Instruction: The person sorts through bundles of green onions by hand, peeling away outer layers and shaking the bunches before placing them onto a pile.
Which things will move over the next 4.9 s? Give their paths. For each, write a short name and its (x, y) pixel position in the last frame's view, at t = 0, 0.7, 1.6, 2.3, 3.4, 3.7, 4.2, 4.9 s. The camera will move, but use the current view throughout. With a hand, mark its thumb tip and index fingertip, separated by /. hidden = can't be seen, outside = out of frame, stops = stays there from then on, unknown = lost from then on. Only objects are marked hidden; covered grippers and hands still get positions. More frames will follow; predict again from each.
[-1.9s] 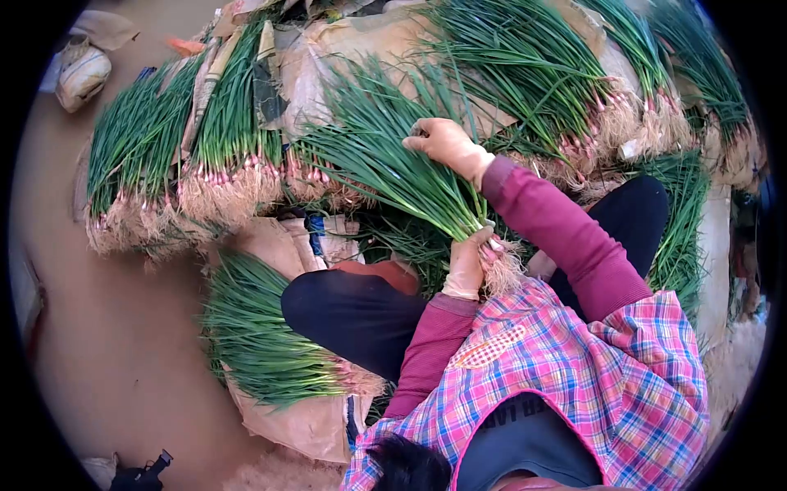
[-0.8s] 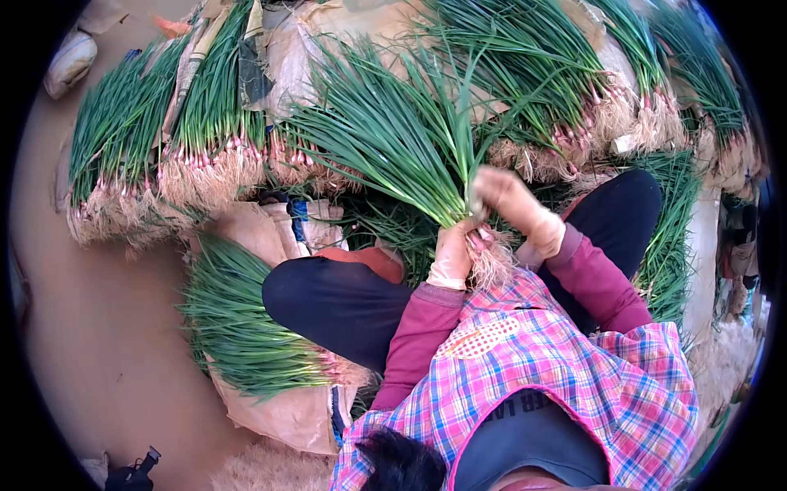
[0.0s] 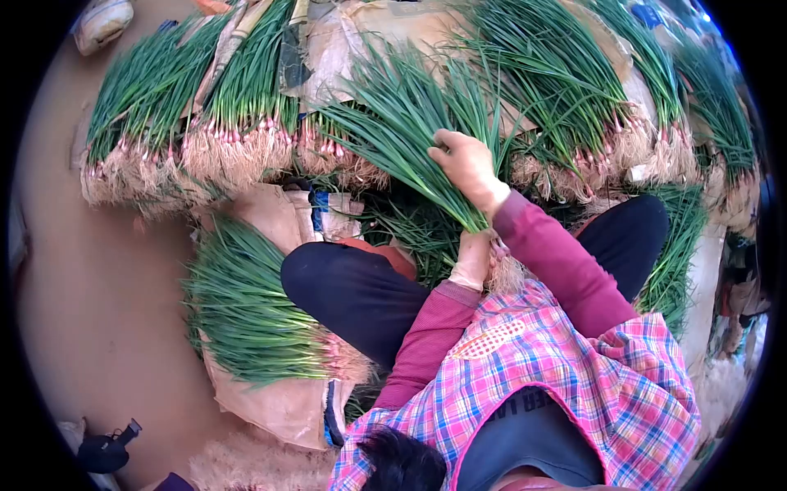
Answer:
bunch of green onions: (430, 166) (452, 154) (478, 163) (475, 165) (489, 159) (497, 155) (500, 153) (489, 166)
single green onion: hidden hidden hidden hidden (567, 129) (698, 174) hidden hidden
left hand: (491, 226)/(491, 220) (494, 212)/(496, 179) (519, 216)/(523, 201) (511, 214)/(515, 179) (528, 205)/(528, 187) (531, 204)/(531, 184) (533, 201)/(534, 180) (535, 217)/(538, 206)
right hand: (433, 150)/(441, 145) (617, 97)/(616, 88) (541, 157)/(531, 146) (578, 159)/(583, 153) (582, 138)/(587, 140) (687, 197)/(688, 203) (603, 143)/(610, 147) (540, 164)/(528, 162)

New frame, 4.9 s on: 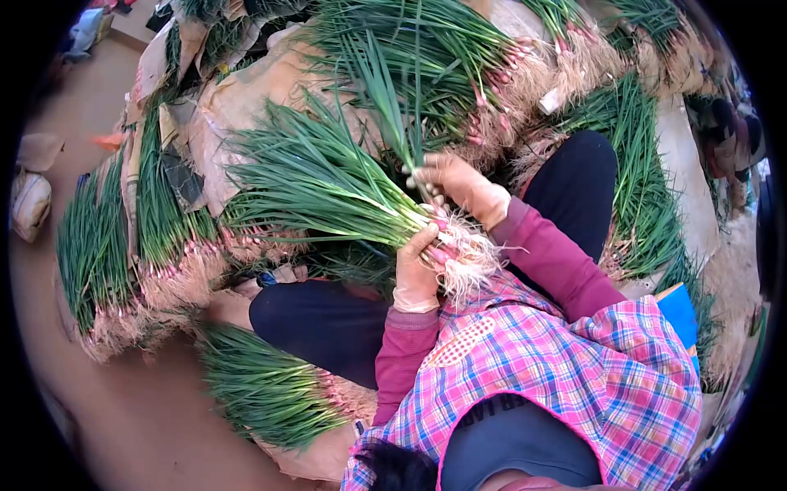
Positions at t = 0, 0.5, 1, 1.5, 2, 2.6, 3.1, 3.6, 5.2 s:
bunch of green onions: (363, 204) (356, 197) (360, 196) (371, 186) (351, 199) (359, 200) (357, 202) (347, 207) (353, 198)
left hand: (432, 229)/(434, 212) (408, 232)/(418, 200) (409, 238)/(409, 196) (427, 225)/(434, 214) (401, 236)/(400, 206) (403, 232)/(409, 205) (403, 230)/(403, 209) (392, 241)/(392, 213) (391, 251)/(407, 216)
right hand: (418, 169)/(408, 171) (470, 93)/(479, 92) (475, 87)/(480, 83) (423, 172)/(423, 179) (474, 139)/(475, 135) (408, 173)/(408, 172) (427, 158)/(418, 160) (428, 184)/(427, 190) (440, 202)/(443, 195)

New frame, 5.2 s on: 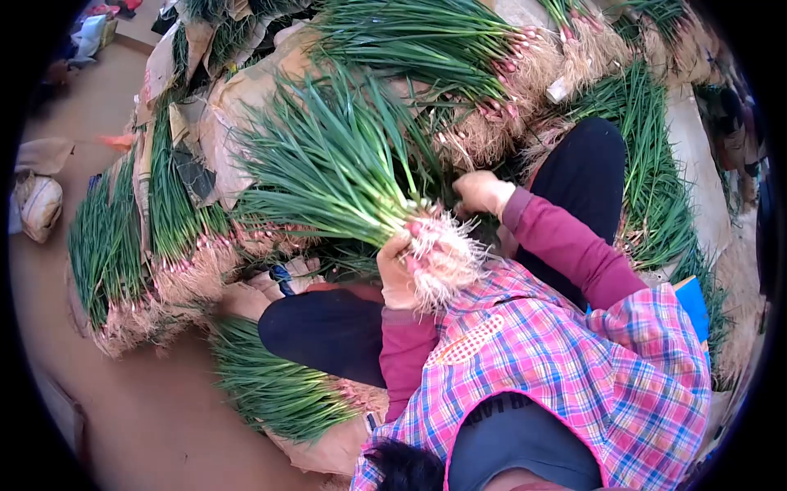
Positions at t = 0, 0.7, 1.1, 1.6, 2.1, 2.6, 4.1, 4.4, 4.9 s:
bunch of green onions: (362, 190) (304, 240) (325, 219) (344, 202) (342, 199) (349, 198) (353, 190) (363, 193) (361, 195)
single green onion: hidden hidden hidden hidden hidden hidden (445, 130) (427, 150) hidden
left hand: (400, 242)/(415, 208) (346, 287)/(355, 241) (360, 275)/(377, 235) (410, 249)/(413, 214) (419, 246)/(417, 212) (426, 244)/(430, 222) (410, 230)/(420, 199) (422, 228)/(432, 207) (407, 242)/(421, 211)
right hand: (450, 195)/(453, 188) (369, 257)/(358, 248) (399, 212)/(378, 198) (407, 142)/(409, 130) (321, 100)/(323, 103) (290, 126)/(304, 122) (446, 165)/(449, 172) (423, 170)/(418, 171) (426, 162)/(422, 172)

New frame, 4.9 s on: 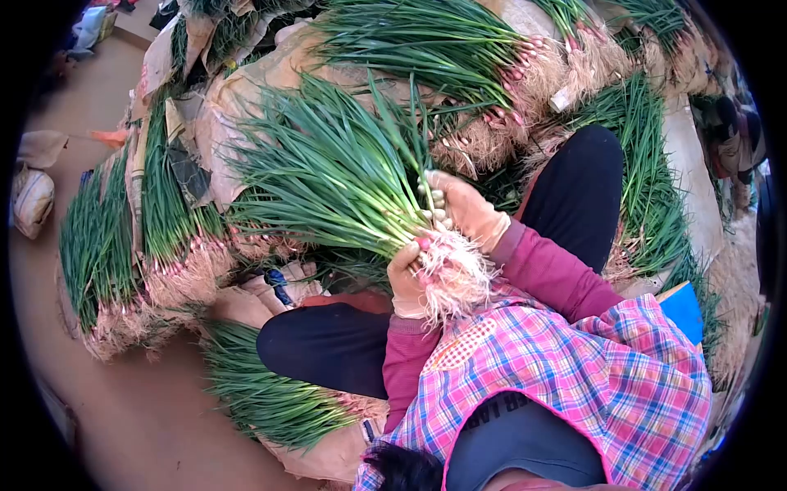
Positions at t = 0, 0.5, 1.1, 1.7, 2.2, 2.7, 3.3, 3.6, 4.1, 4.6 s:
bunch of green onions: (366, 196) (368, 204) (371, 196) (375, 191) (374, 199) (376, 195) (374, 200) (357, 210) (363, 200) (370, 197)
left hand: (413, 245)/(427, 214) (408, 257)/(422, 218) (423, 242)/(435, 203) (438, 236)/(447, 221) (419, 249)/(439, 209) (422, 246)/(439, 207) (409, 259)/(424, 214) (404, 255)/(409, 210) (406, 248)/(415, 203) (412, 237)/(422, 202)
right hand: (431, 165)/(427, 174) (439, 163)/(439, 168) (495, 94)/(500, 83) (439, 195)/(445, 196) (447, 184)/(454, 184) (460, 232)/(458, 222) (455, 163)/(453, 178) (482, 116)/(490, 110) (639, 134)/(629, 127) (530, 129)/(536, 128)

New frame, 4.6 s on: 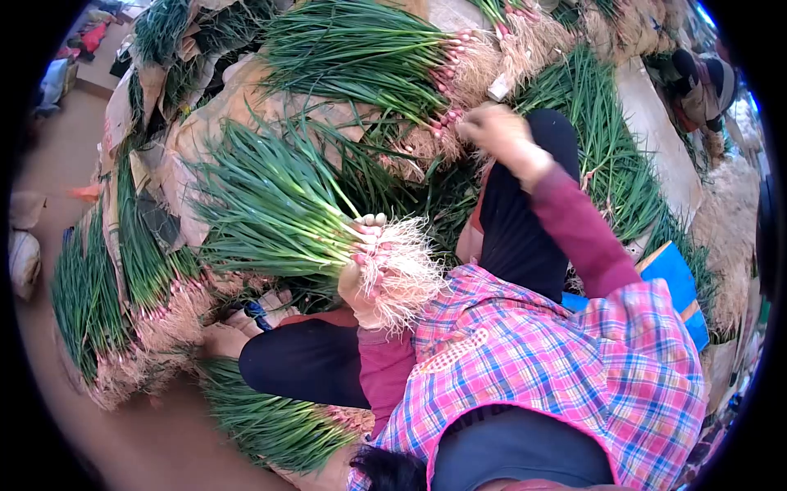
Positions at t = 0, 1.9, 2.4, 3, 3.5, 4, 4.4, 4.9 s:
bunch of green onions: (310, 221) (211, 247) (145, 294) (187, 271) (190, 296) (230, 296) (233, 279) (253, 260)
left hand: (354, 252)/(362, 216) (216, 394)/(229, 268) (184, 490)/(148, 337) (192, 438)/(182, 292) outside/(202, 327) outside/(289, 393) (318, 487)/(293, 365) (332, 481)/(303, 352)
right hand: (465, 124)/(473, 121) (392, 241)/(382, 224) (200, 325)/(178, 308) (356, 288)/(316, 294) (303, 155)/(300, 149) (304, 97)/(303, 101) (307, 82)/(295, 84) (286, 78)/(274, 75)

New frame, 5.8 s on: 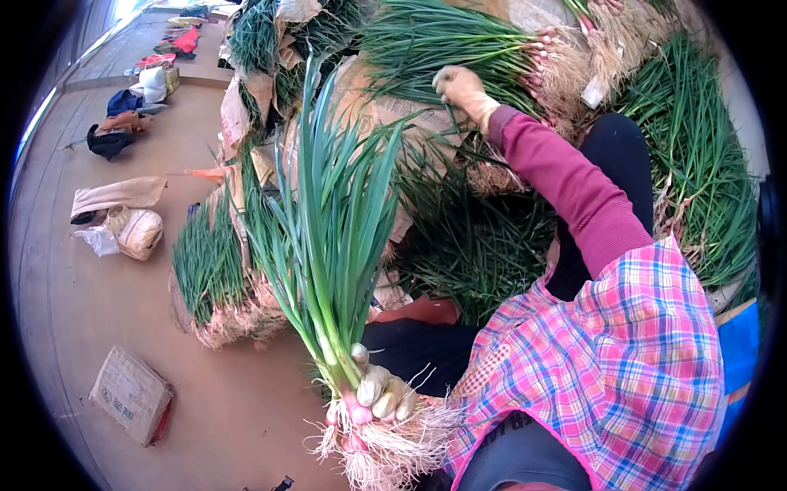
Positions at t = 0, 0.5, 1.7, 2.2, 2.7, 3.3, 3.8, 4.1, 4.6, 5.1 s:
bunch of green onions: (338, 282) (357, 278) (431, 230) (429, 234) (420, 235) (282, 379) (368, 409) (365, 406) (366, 412) (371, 413)
left hand: (350, 414)/(353, 332) (387, 369)/(409, 296) (487, 283)/(496, 263) (488, 278)/(496, 272) (471, 287)/(480, 262) (314, 436)/(314, 416) (388, 414)/(395, 404) (390, 403)/(396, 412) (389, 415)/(389, 423) (393, 413)/(391, 412)
right hand: (434, 86)/(430, 87) (450, 113)/(448, 109) (501, 251)/(498, 253) (351, 204)/(354, 198) (511, 207)/(521, 179) (328, 394)/(294, 343) (398, 406)/(377, 390) (397, 404)/(375, 383) (387, 401)/(364, 385) (388, 396)/(373, 385)

